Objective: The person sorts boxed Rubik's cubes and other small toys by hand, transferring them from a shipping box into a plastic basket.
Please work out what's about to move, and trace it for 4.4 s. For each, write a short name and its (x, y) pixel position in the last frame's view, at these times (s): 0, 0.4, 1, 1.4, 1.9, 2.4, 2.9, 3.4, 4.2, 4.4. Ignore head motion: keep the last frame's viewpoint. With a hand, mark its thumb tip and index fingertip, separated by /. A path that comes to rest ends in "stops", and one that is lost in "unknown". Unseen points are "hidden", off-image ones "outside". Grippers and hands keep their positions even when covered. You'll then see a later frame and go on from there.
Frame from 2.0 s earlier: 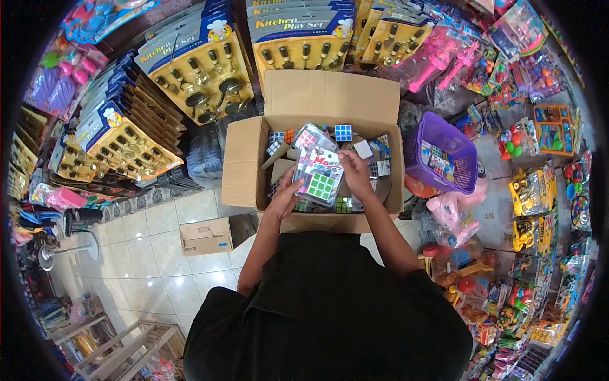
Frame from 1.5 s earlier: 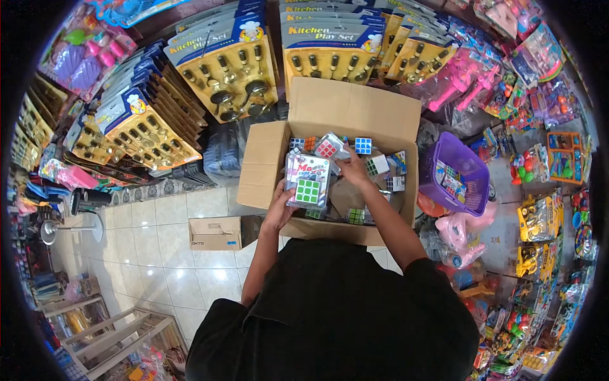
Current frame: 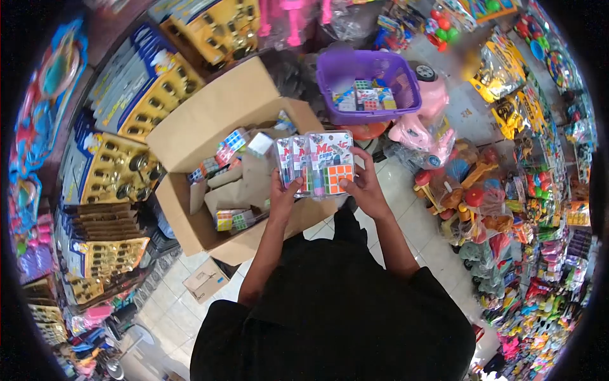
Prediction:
packaged puzzle cube with green face: (302, 166) (393, 152) (398, 136) (388, 93) (379, 83) (377, 75) (363, 82) (354, 88) (358, 76) (359, 77)
packaged puzzle cube with orange face: (332, 164) (427, 156) (427, 136) (417, 88) (400, 72) (393, 65) (378, 71) (376, 75) (387, 75) (380, 76)
packaged puzzle cube with blue face: (285, 162) (385, 143) (391, 127) (378, 85) (364, 80) (335, 87) stops
left hand: (300, 178)/(290, 164) (399, 160)/(388, 146) (399, 132)/(393, 129) (386, 88)/(379, 85) (366, 77)/(359, 81) (340, 84)/(337, 92) (342, 84)/(335, 95) (356, 79)/(352, 84) (369, 82)/(361, 70) (369, 84)/(362, 71)
right hand: (341, 181)/(350, 151) (431, 167)/(427, 157) (436, 145)/(425, 139) (427, 94)/(415, 91) (410, 74)/(397, 76) (402, 67)/(392, 70) (383, 71)/(378, 75) (381, 75)/(374, 79) (388, 72)/(385, 79) (385, 73)/(380, 81)

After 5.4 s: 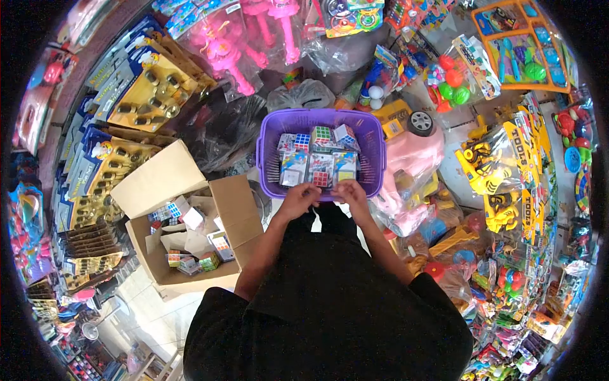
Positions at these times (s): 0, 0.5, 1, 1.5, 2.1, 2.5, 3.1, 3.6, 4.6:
multicolored puzzle cube: (208, 262) (208, 262) (208, 262) (208, 262) (208, 262) (208, 262) (206, 261) (172, 273) (147, 273)
left hand: (319, 192)/(319, 193) (318, 240)/(309, 238) (302, 273)/(298, 269) (272, 297)/(269, 295) (171, 293)/(171, 289) (169, 274)/(168, 271) (170, 271)/(169, 267) (170, 285)/(164, 269) (149, 276)/(144, 268)
right hand: (340, 188)/(338, 187) (343, 234)/(344, 233) (332, 277)/(332, 277) (313, 277)/(313, 274) (191, 292)/(191, 289) (193, 265)/(195, 261) (205, 267)/(201, 254) (176, 269)/(174, 259) (164, 260)/(171, 258)

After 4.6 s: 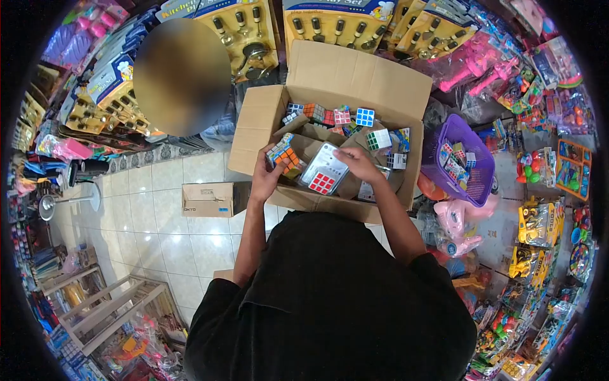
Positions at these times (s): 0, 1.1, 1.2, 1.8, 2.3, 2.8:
blister-packed cube with red face: (324, 171) (321, 157) (324, 155) (346, 156) (436, 206) (460, 232)
blister-packed cube with orange face and gray back: (371, 186) (373, 184) (373, 183) (400, 171) (458, 218) (462, 239)
left hand: (286, 160)/(277, 147) (302, 164)/(309, 152) (306, 162)/(312, 152) (329, 160)/(332, 150) (434, 212)/(433, 195) (458, 237)/(459, 226)
right hand: (335, 154)/(333, 158) (369, 182)/(371, 163) (373, 186)/(376, 162) (409, 188)/(421, 174) (469, 241)/(467, 225) (476, 260)/(471, 252)

